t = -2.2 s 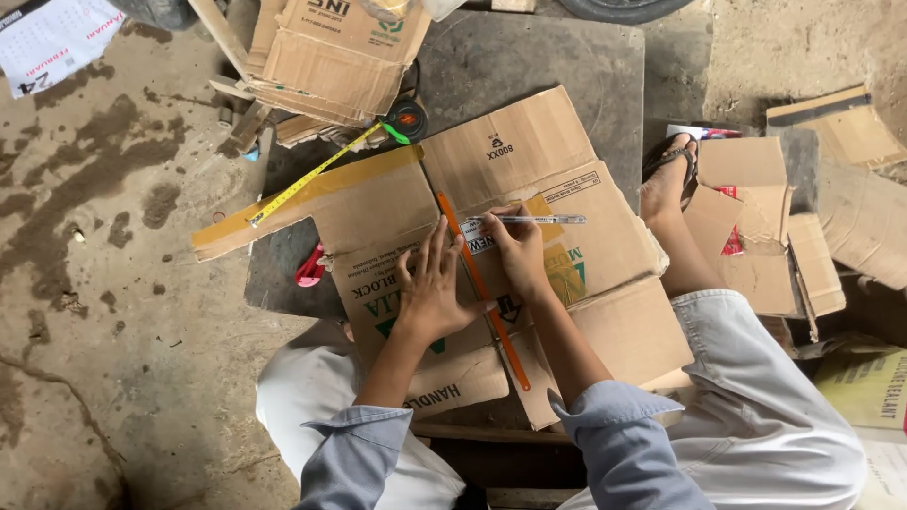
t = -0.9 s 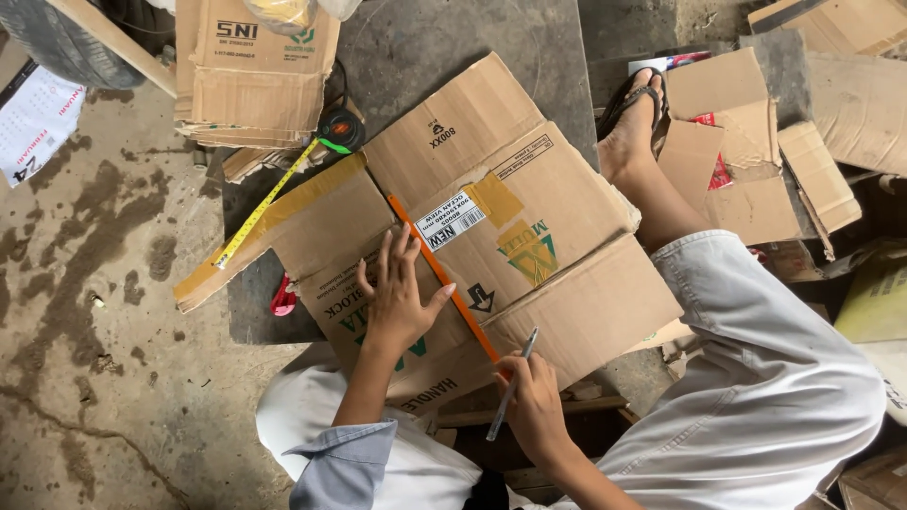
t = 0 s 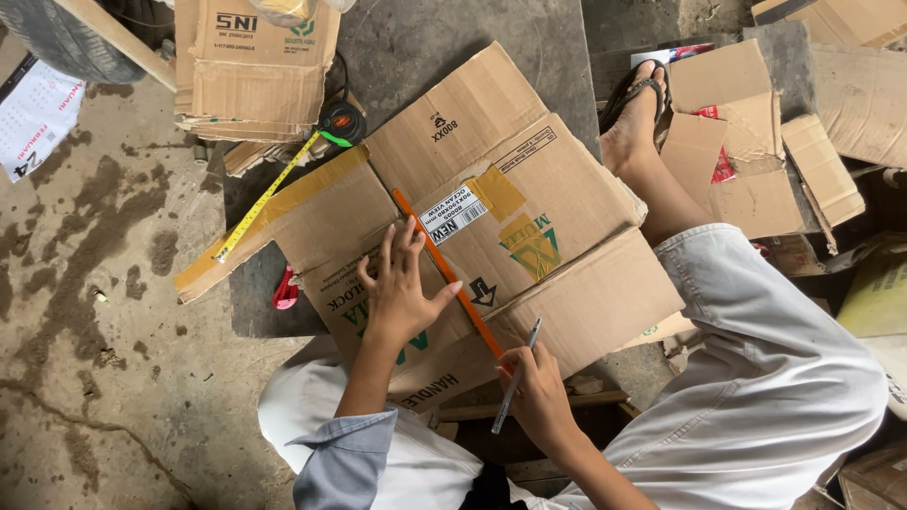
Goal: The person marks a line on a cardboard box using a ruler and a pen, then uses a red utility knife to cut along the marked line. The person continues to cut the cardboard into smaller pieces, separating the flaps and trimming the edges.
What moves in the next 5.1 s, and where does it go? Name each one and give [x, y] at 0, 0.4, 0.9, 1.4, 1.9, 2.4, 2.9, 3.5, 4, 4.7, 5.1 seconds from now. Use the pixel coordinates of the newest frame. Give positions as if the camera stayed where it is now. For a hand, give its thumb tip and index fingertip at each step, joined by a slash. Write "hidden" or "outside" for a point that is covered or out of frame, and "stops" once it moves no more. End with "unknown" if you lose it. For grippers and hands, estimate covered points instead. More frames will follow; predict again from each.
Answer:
flattened cardboard box with green logo: [458, 241] [456, 242] [456, 245] [443, 253] [452, 252] [451, 250] [452, 251] [451, 253] [445, 271] [436, 264] [428, 269]
orange hacksaw blade ruler: [449, 278] [450, 278] [451, 283] [453, 283] [453, 281] [454, 280] [452, 282] [453, 283] [447, 294] [483, 260] [420, 248]
clear ballpoint pen: [516, 375] [516, 377] [528, 311] [441, 201] [460, 234] [476, 248] [468, 260] [552, 319] [508, 346] [595, 319] [535, 217]
left hand: [458, 284]/[422, 234] [469, 296]/[418, 231] [470, 298]/[422, 237] [470, 295]/[420, 235] [468, 296]/[421, 237] [474, 294]/[429, 234] [485, 319]/[432, 243] [483, 321]/[433, 242] [375, 315]/[362, 292] [336, 339]/[316, 320] [350, 334]/[329, 311]
right hand: [502, 371]/[506, 361] [502, 372]/[506, 361] [490, 283]/[473, 284] [414, 209]/[426, 200] [434, 247]/[444, 236] [447, 265]/[455, 253] [447, 273]/[452, 261] [504, 327]/[510, 318] [486, 367]/[511, 372] [565, 313]/[561, 328] [507, 236]/[518, 255]

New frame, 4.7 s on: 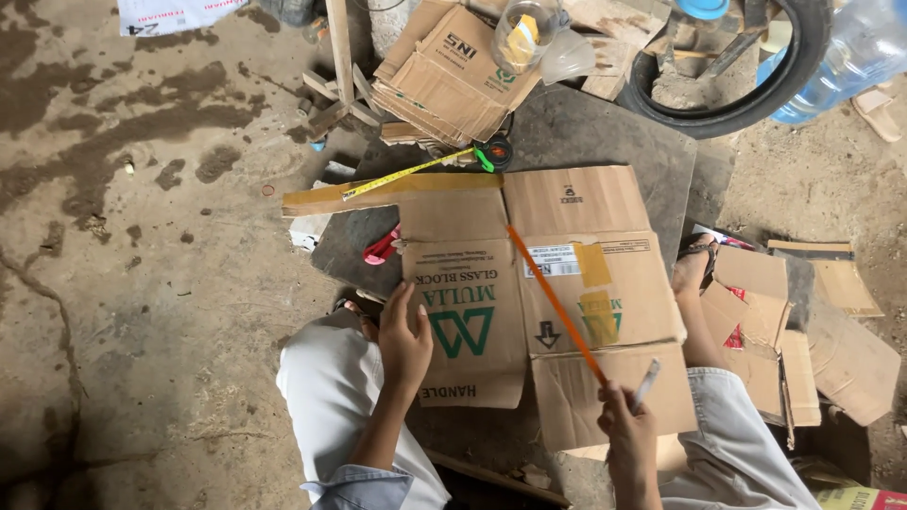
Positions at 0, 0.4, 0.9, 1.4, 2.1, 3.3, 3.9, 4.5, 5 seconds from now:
orange hacksaw blade ruler: [560, 309] [515, 273] [493, 253] [493, 249] [493, 247] [494, 248] [484, 247] [489, 248] [490, 368]
clear ballpoint pen: [638, 397] [627, 295] [587, 237] [591, 233] [583, 232] [455, 221] [563, 225] [557, 235] [582, 359]
left hand: [420, 308]/[410, 284] [449, 308]/[450, 280] [492, 289]/[460, 247] [496, 286]/[461, 242] [503, 283]/[470, 237] [511, 304]/[461, 256] [517, 303]/[470, 246] [478, 281]/[468, 249] [438, 376]/[430, 371]
right hand: [613, 382]/[602, 393] [597, 299]/[595, 318] [569, 244]/[573, 246] [567, 241]/[573, 243] [561, 239]/[576, 248] [431, 226]/[436, 228] [546, 224]/[545, 226] [559, 249]/[561, 239] [573, 364]/[568, 357]

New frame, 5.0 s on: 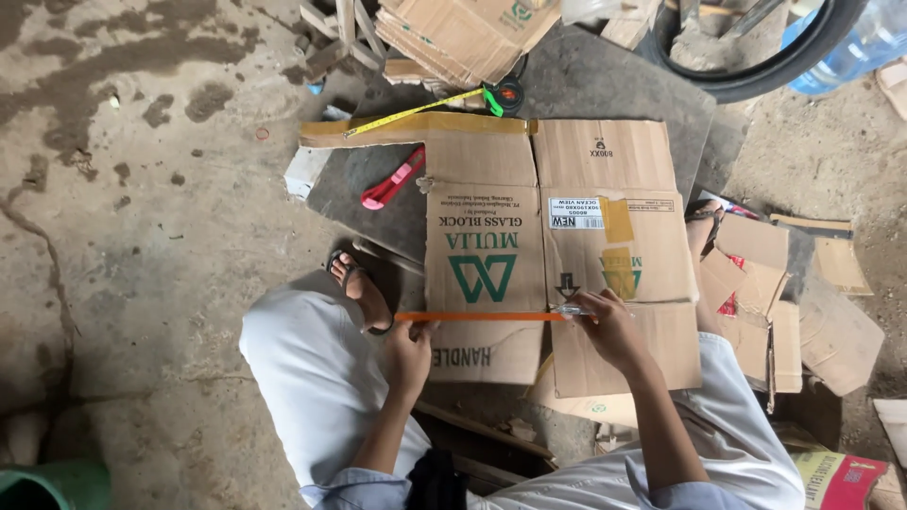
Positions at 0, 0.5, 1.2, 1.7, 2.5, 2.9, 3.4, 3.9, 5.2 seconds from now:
orange hacksaw blade ruler: [486, 316] [491, 311] [496, 328] [493, 326] [503, 326] [502, 327] [500, 326] [501, 328] [681, 134]
clear ballpoint pen: [578, 310] [583, 308] [587, 322] [587, 312] [479, 318] [488, 319] [541, 317] [623, 330] [734, 176]
left hand: [433, 322]/[425, 318] [439, 317]/[437, 313] [457, 327]/[439, 356] [457, 326]/[440, 358] [460, 326]/[448, 359] [460, 324]/[448, 361] [458, 326]/[444, 360] [459, 328]/[441, 349] [463, 282]/[483, 283]
right hand: [569, 315]/[565, 308] [569, 312]/[567, 305] [572, 328]/[574, 318] [567, 319]/[576, 307] [461, 311]/[467, 316] [463, 317]/[471, 321] [519, 315]/[525, 316] [616, 325]/[610, 320] [709, 180]/[726, 186]

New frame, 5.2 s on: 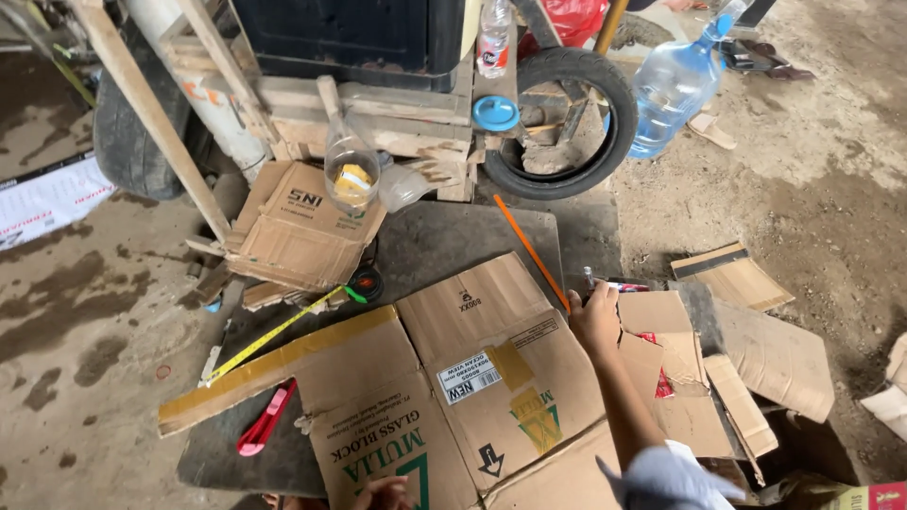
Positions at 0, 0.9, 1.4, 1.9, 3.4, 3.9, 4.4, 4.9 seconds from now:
flattened cardboard box with green logo: [453, 411] [453, 411] [453, 411] [445, 428] [533, 450] [401, 363] [457, 443] [452, 434]
clear ballpoint pen: [590, 280] [390, 308] [375, 331] stops
red utility knife: [266, 418] [288, 407] outside outside outside outside outside outside
left hand: [381, 483]/[406, 472] [299, 432]/[277, 435] outside outside unknown
right hand: [571, 291]/[590, 289] [392, 332]/[397, 303] outside outside outside outside outside outside

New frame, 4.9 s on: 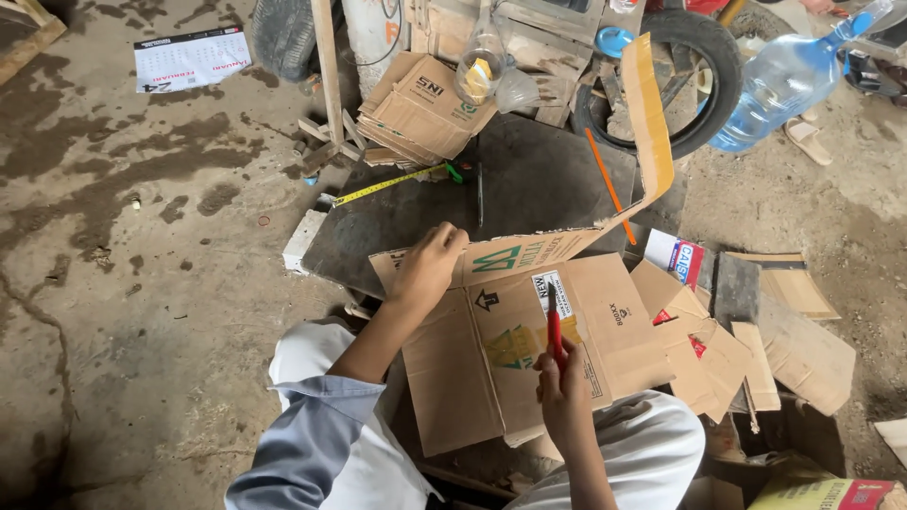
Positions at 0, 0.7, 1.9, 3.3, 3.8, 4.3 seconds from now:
red utility knife: [556, 334] [478, 296] [474, 273] [471, 278] [469, 275] [476, 289]
left hand: [442, 244]/[457, 246] [456, 250]/[452, 253] [460, 248]/[456, 245] [458, 254]/[454, 255] [459, 255]/[455, 255] [470, 246]/[466, 247]
right hand: [547, 355]/[546, 338] [474, 316]/[472, 277] [475, 300]/[471, 258] [472, 307]/[472, 265] [472, 302]/[469, 261] [482, 321]/[479, 281]

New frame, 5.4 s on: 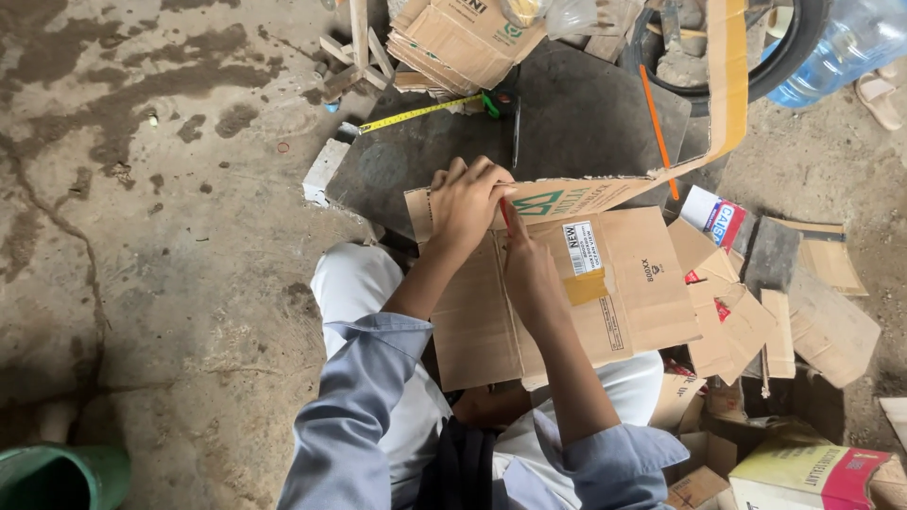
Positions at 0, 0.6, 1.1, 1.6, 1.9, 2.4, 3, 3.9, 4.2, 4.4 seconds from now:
red utility knife: [507, 215] [509, 222] [505, 228] [503, 230] [503, 235] [501, 230] [499, 229] [498, 244] stops
right hand: [512, 250]/[504, 207] [511, 253]/[507, 213] [511, 262]/[507, 224] [509, 256]/[504, 221] [508, 264]/[504, 228] [504, 247]/[497, 216] [505, 246]/[498, 221] [501, 263]/[497, 236] stops

